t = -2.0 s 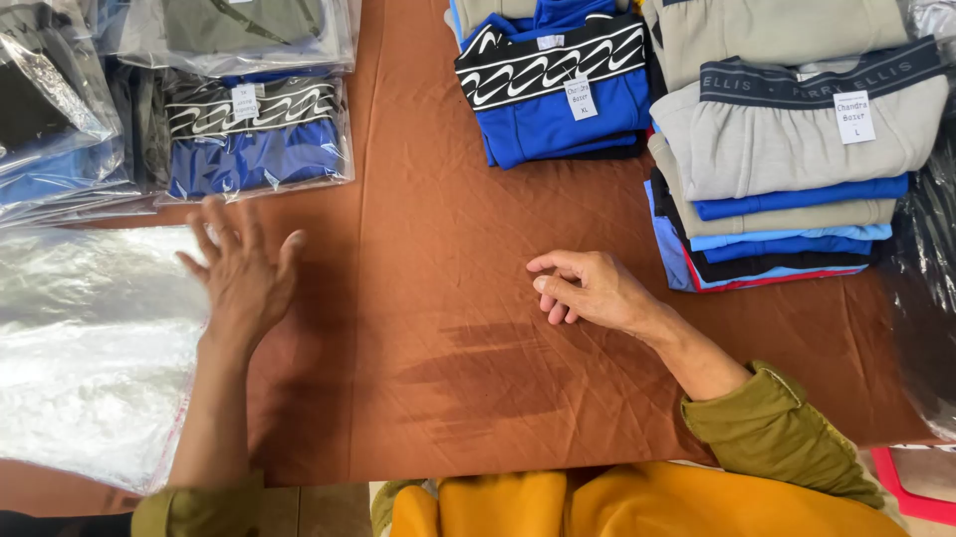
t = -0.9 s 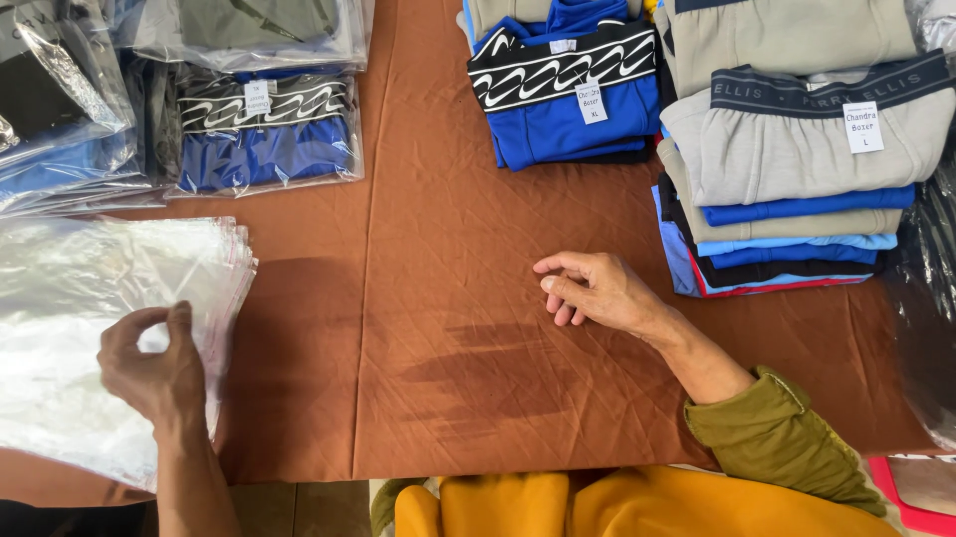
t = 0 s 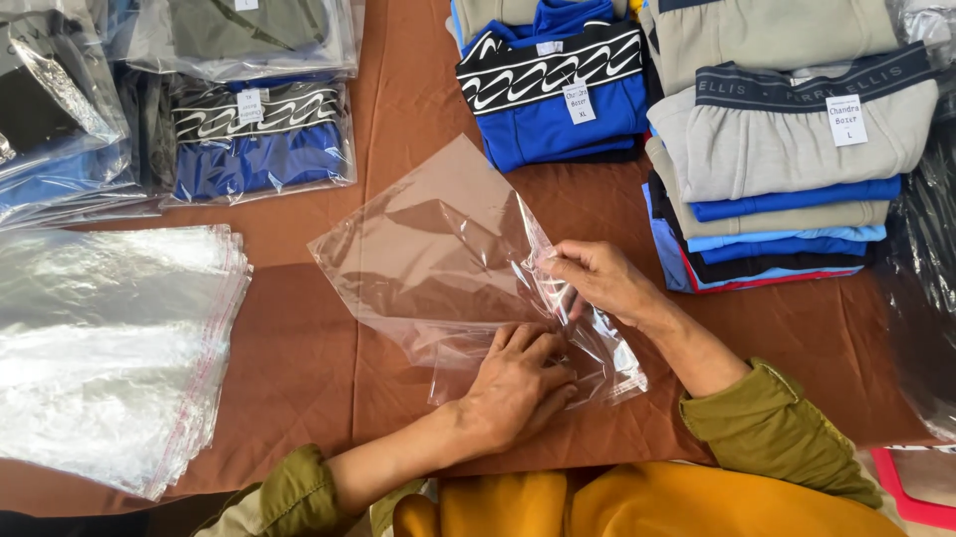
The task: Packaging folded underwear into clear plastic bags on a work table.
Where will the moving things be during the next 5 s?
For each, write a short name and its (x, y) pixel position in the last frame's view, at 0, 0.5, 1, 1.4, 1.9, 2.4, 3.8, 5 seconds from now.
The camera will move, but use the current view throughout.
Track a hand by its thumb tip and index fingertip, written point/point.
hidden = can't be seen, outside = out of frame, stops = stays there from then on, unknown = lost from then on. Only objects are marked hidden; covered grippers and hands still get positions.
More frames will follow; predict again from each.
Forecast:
clear plastic bag: (471, 276) (479, 322) (454, 315) (456, 312) (437, 292) (471, 281) (485, 284) (485, 284)
left hand: (575, 389)/(568, 383) (449, 263)/(438, 238) (436, 276)/(409, 225) (431, 264)/(403, 211) (401, 236)/(359, 197) (424, 243)/(390, 199) (531, 369)/(515, 337) (540, 377)/(522, 334)
right hand: (543, 262)/(539, 270) (556, 271)/(554, 280) (546, 269)/(542, 276) (541, 266)/(530, 256) (532, 278)/(533, 242) (561, 259)/(570, 263) (592, 109)/(590, 121) (614, 82)/(590, 88)

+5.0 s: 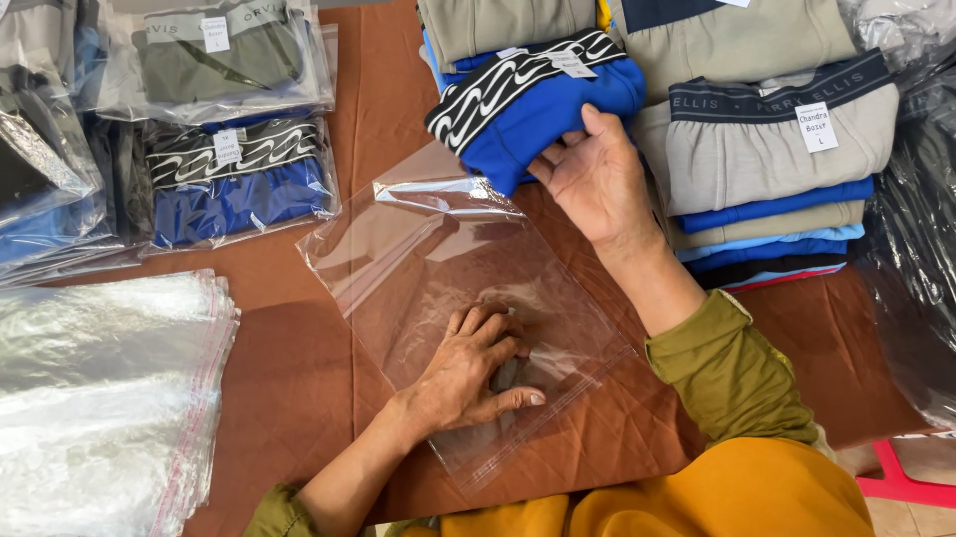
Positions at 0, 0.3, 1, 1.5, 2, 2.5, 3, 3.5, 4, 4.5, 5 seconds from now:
blue boxer briefs with black-and-white waistband: (538, 107) (464, 199) (479, 279) (485, 286) (478, 282) (480, 280) (502, 297) (502, 298) (522, 281) (495, 304) (500, 301)
left hand: (542, 402)/(520, 358) (395, 301)/(460, 246) (446, 272)/(441, 271) (463, 291)/(455, 289) (455, 292)/(445, 287) (457, 292)/(448, 278) (473, 313)/(468, 301) (477, 309)/(471, 306) (475, 316)/(471, 315) (486, 325)/(494, 326) (517, 363)/(489, 280)
right hand: (590, 106)/(568, 112) (527, 198)/(486, 207) (570, 228)/(569, 217) (557, 248)/(558, 225) (548, 251)/(550, 218) (550, 248)/(557, 206) (544, 265)/(538, 235) (552, 283)/(535, 240) (568, 248)/(568, 195) (491, 358)/(507, 282) (551, 317)/(516, 287)

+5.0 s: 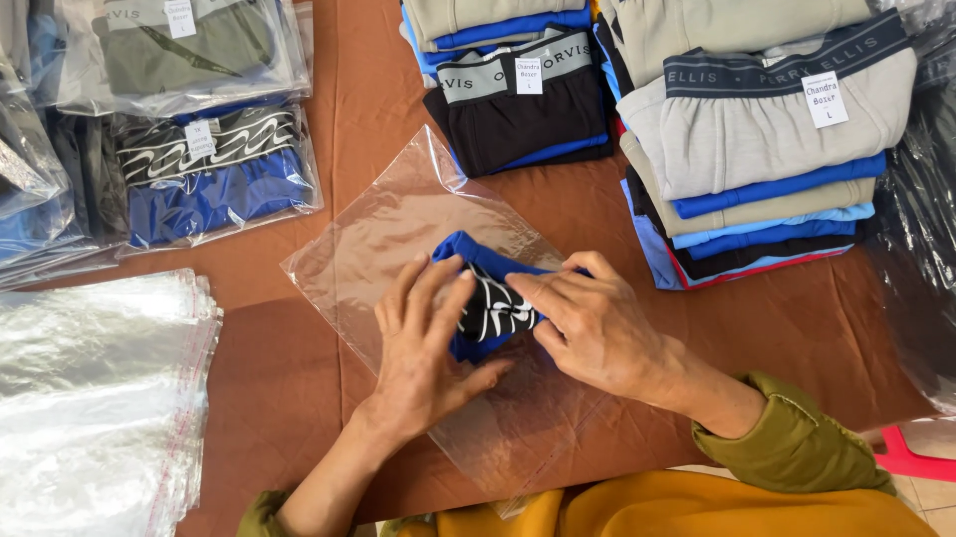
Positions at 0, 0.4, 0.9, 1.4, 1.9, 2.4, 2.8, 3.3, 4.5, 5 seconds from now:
clear plastic bag: (468, 313) (468, 313) (422, 284) (412, 273) (422, 265) (421, 262) (425, 256) (423, 250) (418, 250) (406, 247)
blue boxer briefs with black-and-white waistband: (487, 298) (488, 293) (535, 232) (550, 229) (575, 228) (573, 237) (569, 307) (553, 280) (504, 289) (505, 284)
left hand: (509, 359)/(475, 276) (501, 348)/(472, 276) (439, 299)/(399, 249) (437, 274)/(394, 228) (510, 342)/(491, 334) (508, 336)/(493, 338) (468, 301)/(475, 320) (466, 303)/(469, 312) (492, 354)/(498, 347) (534, 354)/(522, 299)
right hand: (543, 311)/(505, 281) (538, 314)/(521, 284) (575, 247)/(569, 223) (600, 244)/(594, 219) (628, 241)/(627, 222) (630, 251)/(625, 228) (624, 295)/(610, 279) (599, 279)/(594, 271) (535, 321)/(520, 304) (529, 304)/(524, 292)

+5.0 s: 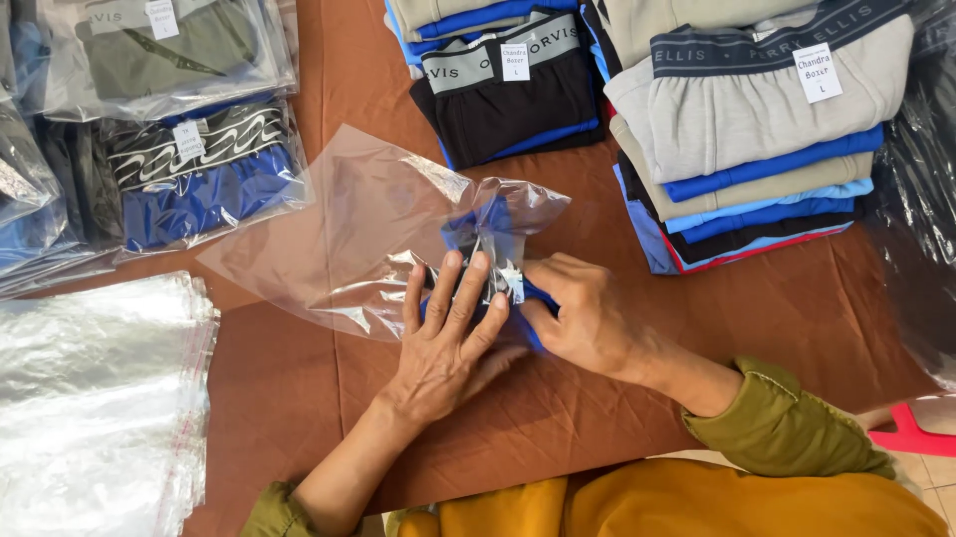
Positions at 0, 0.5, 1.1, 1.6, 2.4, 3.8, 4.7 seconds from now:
clear plastic bag: (391, 243) (400, 243) (442, 197) (416, 204) (358, 186) (459, 246) (463, 258)
blue boxer briefs with black-and-white waistband: (493, 276) (493, 283) (502, 263) (471, 267) (387, 217) (458, 250) (464, 266)
left hand: (526, 345)/(509, 291) (504, 338)/(529, 308) (434, 310)/(320, 254) (405, 270)/(292, 238) (433, 291)/(388, 213) (366, 250)/(307, 229) (344, 268)/(301, 232)
right hand: (518, 295)/(512, 283) (534, 296)/(525, 288) (543, 263)/(549, 271) (510, 287)/(506, 275) (413, 227)/(401, 197) (501, 288)/(489, 235) (510, 292)/(509, 245)

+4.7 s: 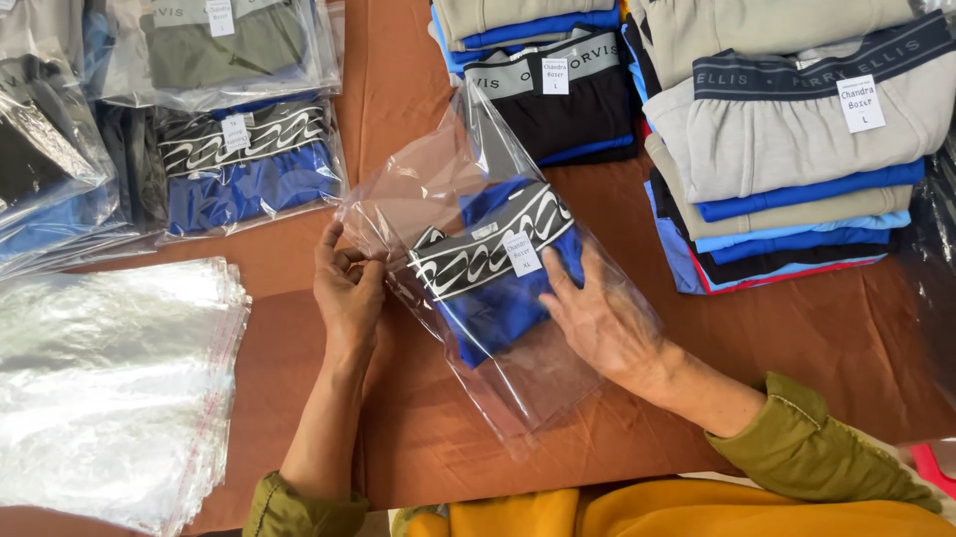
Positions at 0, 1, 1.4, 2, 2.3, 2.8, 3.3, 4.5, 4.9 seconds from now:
clear plastic bag: (493, 261) (477, 261) (467, 255) (460, 245) (461, 243) (453, 241) (447, 246) (476, 259) (492, 292)
blue boxer briefs with black-and-white waistband: (496, 268) (492, 277) (485, 267) (481, 241) (472, 243) (435, 219) (411, 204) (438, 227) (458, 233)
left hand: (376, 263)/(337, 226) (362, 257)/(313, 219) (353, 252)/(307, 220) (516, 366)/(473, 253) (535, 341)/(542, 287) (546, 345)/(560, 297) (554, 366)/(552, 296) (560, 422)/(553, 320) (480, 306)/(470, 272)
right hand: (540, 297)/(542, 251) (473, 373)/(449, 327) (482, 370)/(454, 326) (461, 340)/(443, 289) (459, 324)/(416, 288) (427, 254)/(387, 236) (393, 278)/(359, 236) (599, 276)/(612, 284) (569, 213)/(566, 217)

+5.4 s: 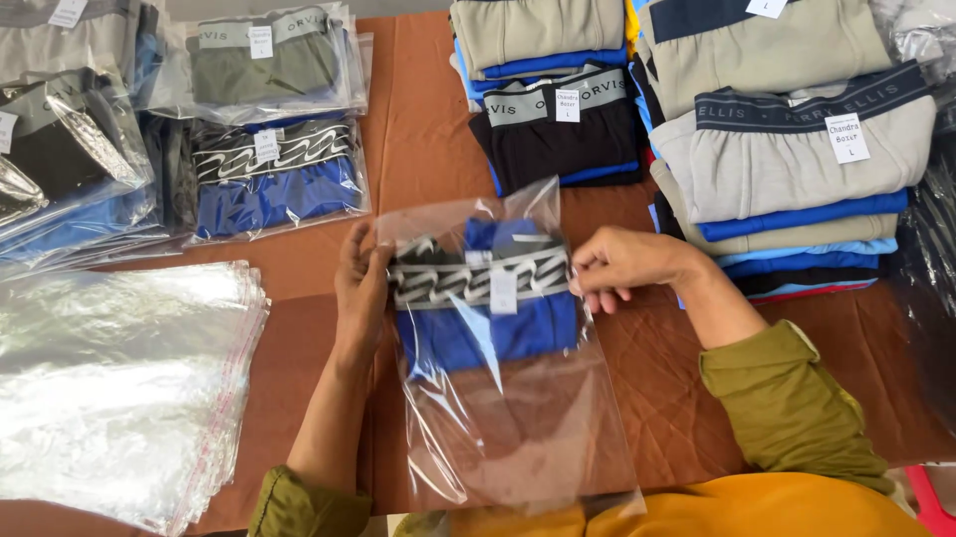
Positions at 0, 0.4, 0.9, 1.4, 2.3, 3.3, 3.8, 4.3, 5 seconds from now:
clear plastic bag: (500, 351) (505, 355) (509, 338) (505, 343) (511, 342) (518, 334) (531, 334) (524, 295) (522, 287)
blue boxer briefs with black-and-white waistband: (484, 298) (492, 313) (494, 300) (491, 296) (493, 288) (500, 292) (525, 295) (520, 277) (522, 275)
left hand: (386, 244)/(361, 228) (387, 246)/(391, 263) (390, 236)/(389, 239) (382, 244)/(388, 247) (440, 367)/(413, 373) (414, 362)/(415, 369) (395, 329)/(397, 306) (404, 276)/(398, 271) (422, 285)/(385, 242)
right hand: (570, 283)/(579, 291) (561, 215)/(559, 225) (574, 203)/(576, 223) (572, 228)/(573, 240) (602, 317)/(609, 322) (612, 312)/(610, 317) (688, 281)/(671, 281) (660, 252)/(655, 245) (610, 280)/(619, 227)

